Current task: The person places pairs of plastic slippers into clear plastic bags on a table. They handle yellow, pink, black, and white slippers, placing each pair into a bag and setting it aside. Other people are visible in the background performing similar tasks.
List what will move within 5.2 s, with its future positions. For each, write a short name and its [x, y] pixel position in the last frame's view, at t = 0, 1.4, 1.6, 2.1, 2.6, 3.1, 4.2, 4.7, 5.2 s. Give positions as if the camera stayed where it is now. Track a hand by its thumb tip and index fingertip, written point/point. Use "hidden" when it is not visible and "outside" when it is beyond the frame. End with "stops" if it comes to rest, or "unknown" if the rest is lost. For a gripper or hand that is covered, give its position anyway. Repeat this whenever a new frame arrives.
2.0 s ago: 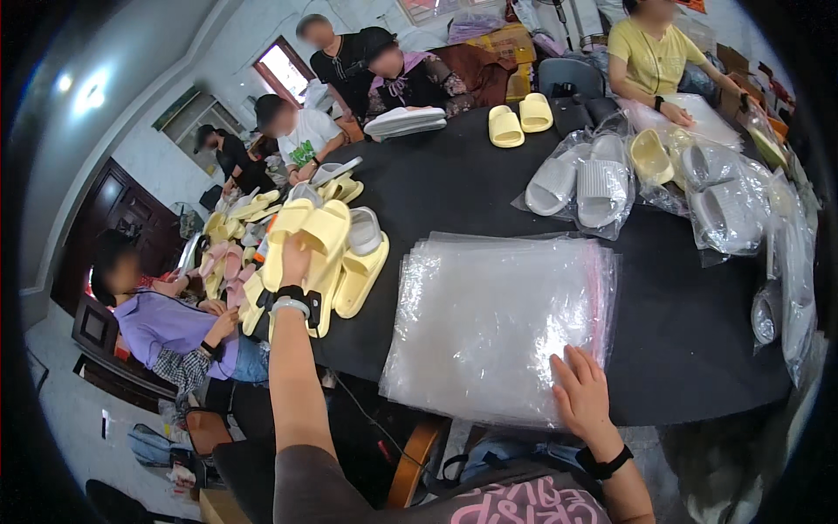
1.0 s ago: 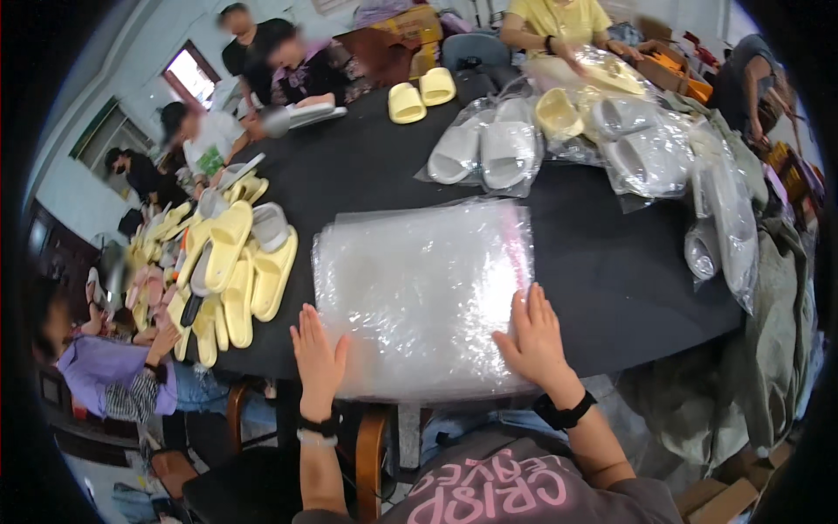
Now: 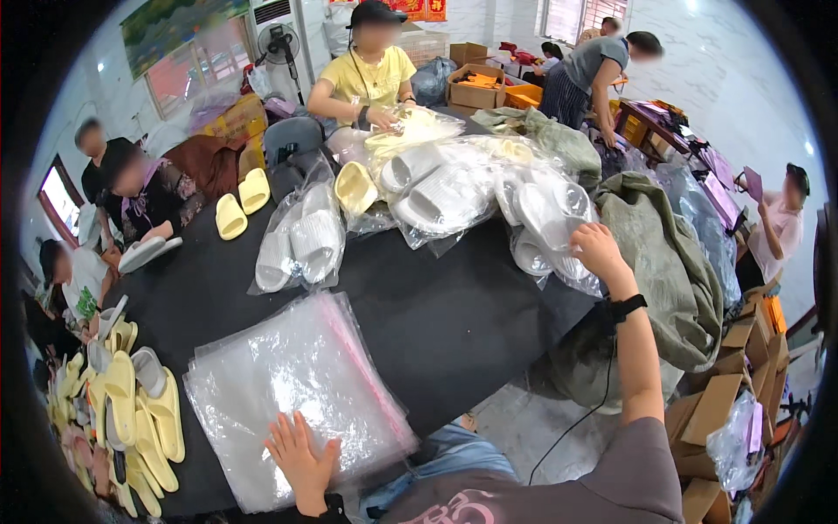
pair of light grey slippers: [553, 216] [283, 409] [281, 413] [291, 418] [293, 411] [283, 421] [405, 335] [299, 409] [297, 414]
clear plastic bag: [555, 223] [292, 408] [288, 410] [289, 416] [296, 410] [293, 413] stops
left hand: [337, 442]/[295, 415] [318, 446]/[304, 429] [325, 476]/[311, 454] [252, 461]/[237, 444] [263, 457]/[247, 438] [228, 455]/[222, 444] [256, 455]/[236, 439] [278, 453]/[250, 435] [301, 453]/[287, 431]
right hand: [578, 256]/[574, 245] [367, 412]/[364, 372] [364, 415]/[359, 379] [371, 407]/[370, 400] [345, 418]/[322, 422] [288, 438]/[279, 432] [445, 370]/[432, 341] [309, 428]/[289, 402] [370, 401]/[359, 374]

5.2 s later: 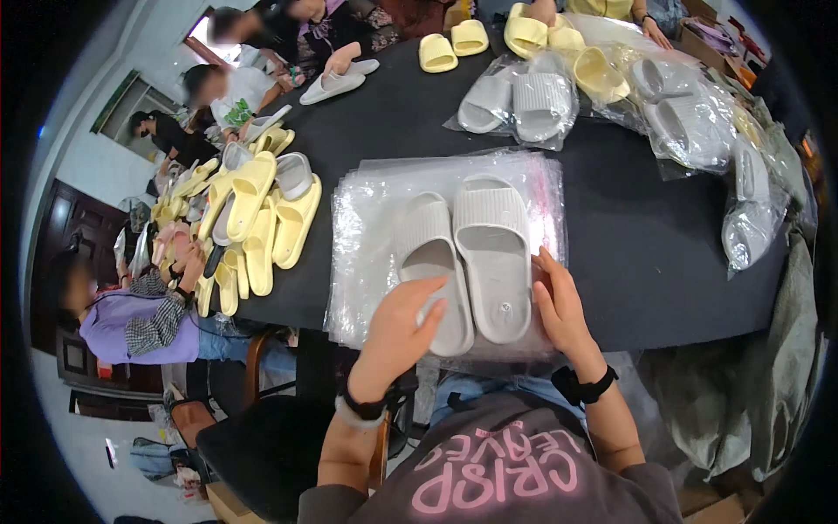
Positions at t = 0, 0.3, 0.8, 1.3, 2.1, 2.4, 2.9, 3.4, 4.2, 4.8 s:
pair of light grey slippers: [462, 262] [460, 263] [303, 226] [271, 213] stops
pair of light grey slippers: [749, 210] [749, 210] [749, 210] [749, 210] [749, 210] [749, 210] [749, 210] [749, 210] [751, 197] [721, 252]
clear plastic bag with red sticker: [752, 216] [752, 216] [752, 216] [752, 216] [752, 216] [752, 216] [752, 216] [752, 216] [756, 210] [720, 254]
left hand: [442, 305]/[440, 275] [461, 274]/[456, 242] [283, 236]/[288, 222] [290, 211]/[273, 201] [363, 279]/[346, 248] [358, 280]/[336, 248] [364, 226]/[357, 193] [388, 246]/[377, 210] [448, 304]/[430, 265] [460, 306]/[441, 265]
right hand: [538, 286]/[542, 253] [532, 291]/[534, 260] [526, 300]/[530, 263] [529, 298]/[535, 262] [548, 287]/[563, 242] [524, 290]/[548, 247] [527, 290]/[541, 249] [521, 292]/[519, 260] [728, 196]/[749, 182] [750, 247]/[748, 246]

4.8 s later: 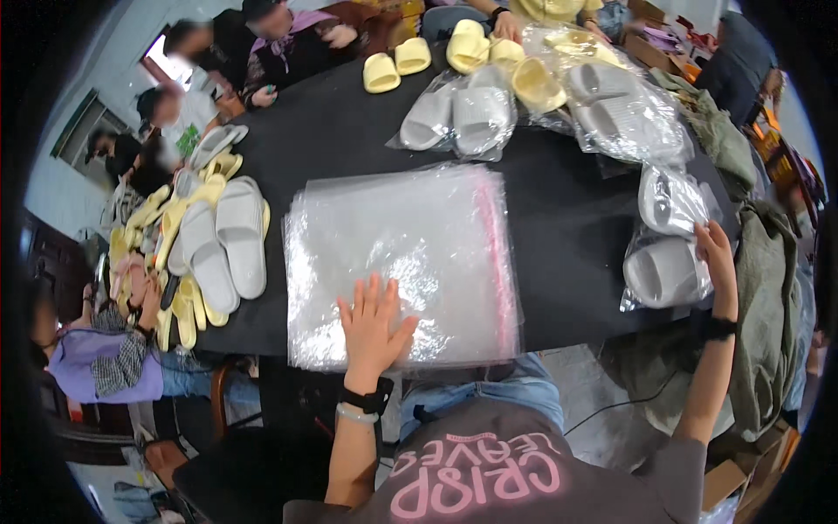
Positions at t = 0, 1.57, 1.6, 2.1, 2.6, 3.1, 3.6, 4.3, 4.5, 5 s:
pair of light grey slippers: [668, 237] [392, 266] [391, 266] [391, 266] [393, 263] [392, 266] [394, 269] [613, 218] [440, 243] [445, 284]
clear plastic bag with red sticker: [668, 240] [405, 265] [406, 267] [404, 269] [401, 268] [400, 266] [395, 270] [407, 269] [304, 267] [392, 271]
left hand: [412, 319]/[390, 282] [365, 360]/[364, 336] [350, 354]/[346, 328] [331, 314]/[320, 290] [330, 298]/[315, 277] [334, 302]/[315, 281] [335, 301]/[319, 279] [368, 315]/[331, 287] [361, 320]/[331, 293] [355, 319]/[324, 288]
right hand: [698, 228]/[696, 228] [489, 273]/[503, 233] [489, 271]/[502, 231] [543, 300]/[547, 300] [413, 274]/[383, 252] [455, 218]/[446, 188] [389, 292]/[379, 284] [641, 257]/[631, 243] [505, 328]/[497, 308] [451, 309]/[434, 288]

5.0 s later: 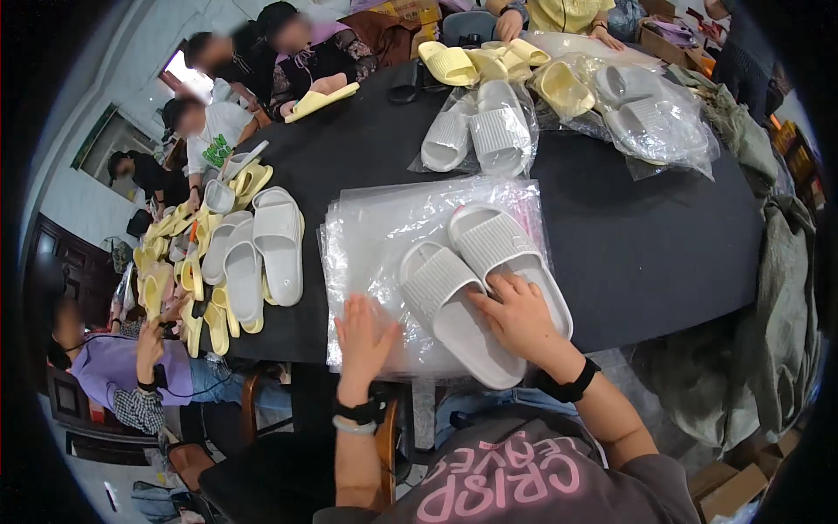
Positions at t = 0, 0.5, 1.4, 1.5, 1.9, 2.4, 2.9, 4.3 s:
pair of light grey slippers: [484, 291] [484, 291] [482, 293] [483, 292] [485, 291] [464, 298] [232, 252] [222, 234]
left hand: [393, 326]/[362, 296] [335, 211]/[336, 216] [400, 317]/[392, 286] [400, 316]/[392, 283] [487, 331]/[481, 292] [461, 327]/[445, 305] [227, 238]/[224, 238] [438, 327]/[420, 292]
right hand: [490, 315]/[474, 295] [486, 318]/[471, 295] [540, 309]/[527, 286] [547, 301]/[545, 266] [548, 300]/[557, 264] [539, 297]/[530, 282] [529, 320]/[521, 294] [524, 246]/[515, 201]

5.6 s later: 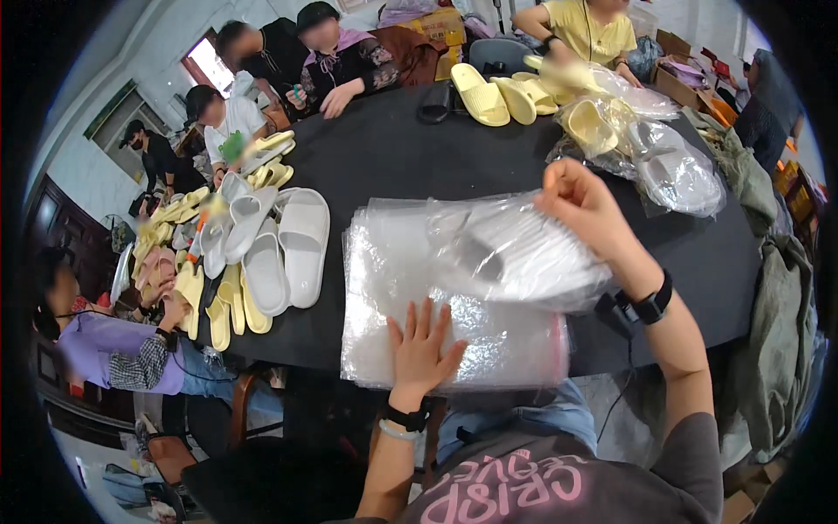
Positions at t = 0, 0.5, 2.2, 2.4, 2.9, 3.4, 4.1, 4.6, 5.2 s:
pair of light grey slippers: [524, 253] [468, 288] [426, 301] [435, 290] [459, 293] [578, 299] [464, 290] [466, 291] [302, 230]
clear plastic bag: [521, 249] [489, 290] [447, 305] [457, 298] [465, 301] [461, 298] [454, 294] stops
left hand: [463, 344]/[445, 307] [455, 353]/[448, 327] [364, 318]/[354, 298] [393, 305]/[383, 286] [388, 310]/[381, 289] [411, 316]/[378, 288] [386, 311]/[379, 289] [467, 317]/[463, 287] [307, 243]/[298, 231]
right hand: [534, 200]/[547, 192] [539, 330]/[541, 306] [539, 295]/[540, 305] [482, 314]/[463, 305] [471, 307]/[468, 303] [602, 309]/[598, 306] [461, 318]/[457, 280] [523, 338]/[532, 299] [520, 348]/[525, 308]

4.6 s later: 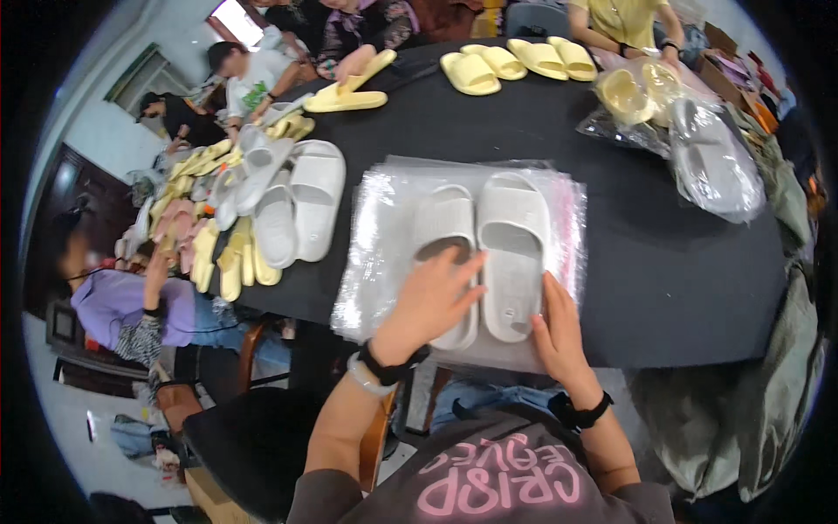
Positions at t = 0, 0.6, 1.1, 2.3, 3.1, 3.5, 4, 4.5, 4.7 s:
pair of light grey slippers: [478, 259] [312, 181] [253, 164] [257, 177] stops
bagged pair of light grey slippers: [712, 161] [712, 161] [712, 161] [712, 161] [618, 110] [487, 258] stops
left hand: [478, 287]/[477, 253] [318, 195]/[311, 182] [252, 164]/[230, 152] [429, 301]/[421, 265] [448, 303]/[431, 261] [450, 310]/[438, 269] [366, 280]/[362, 260] [372, 282]/[370, 286] [371, 280]/[367, 277]
right hand: [534, 317]/[549, 276] [530, 328]/[541, 286] [531, 323]/[542, 285] [673, 226]/[709, 178] [664, 167]/[651, 105] [468, 337]/[435, 305] [594, 282]/[615, 249] [600, 353]/[603, 347] [596, 331]/[589, 316]

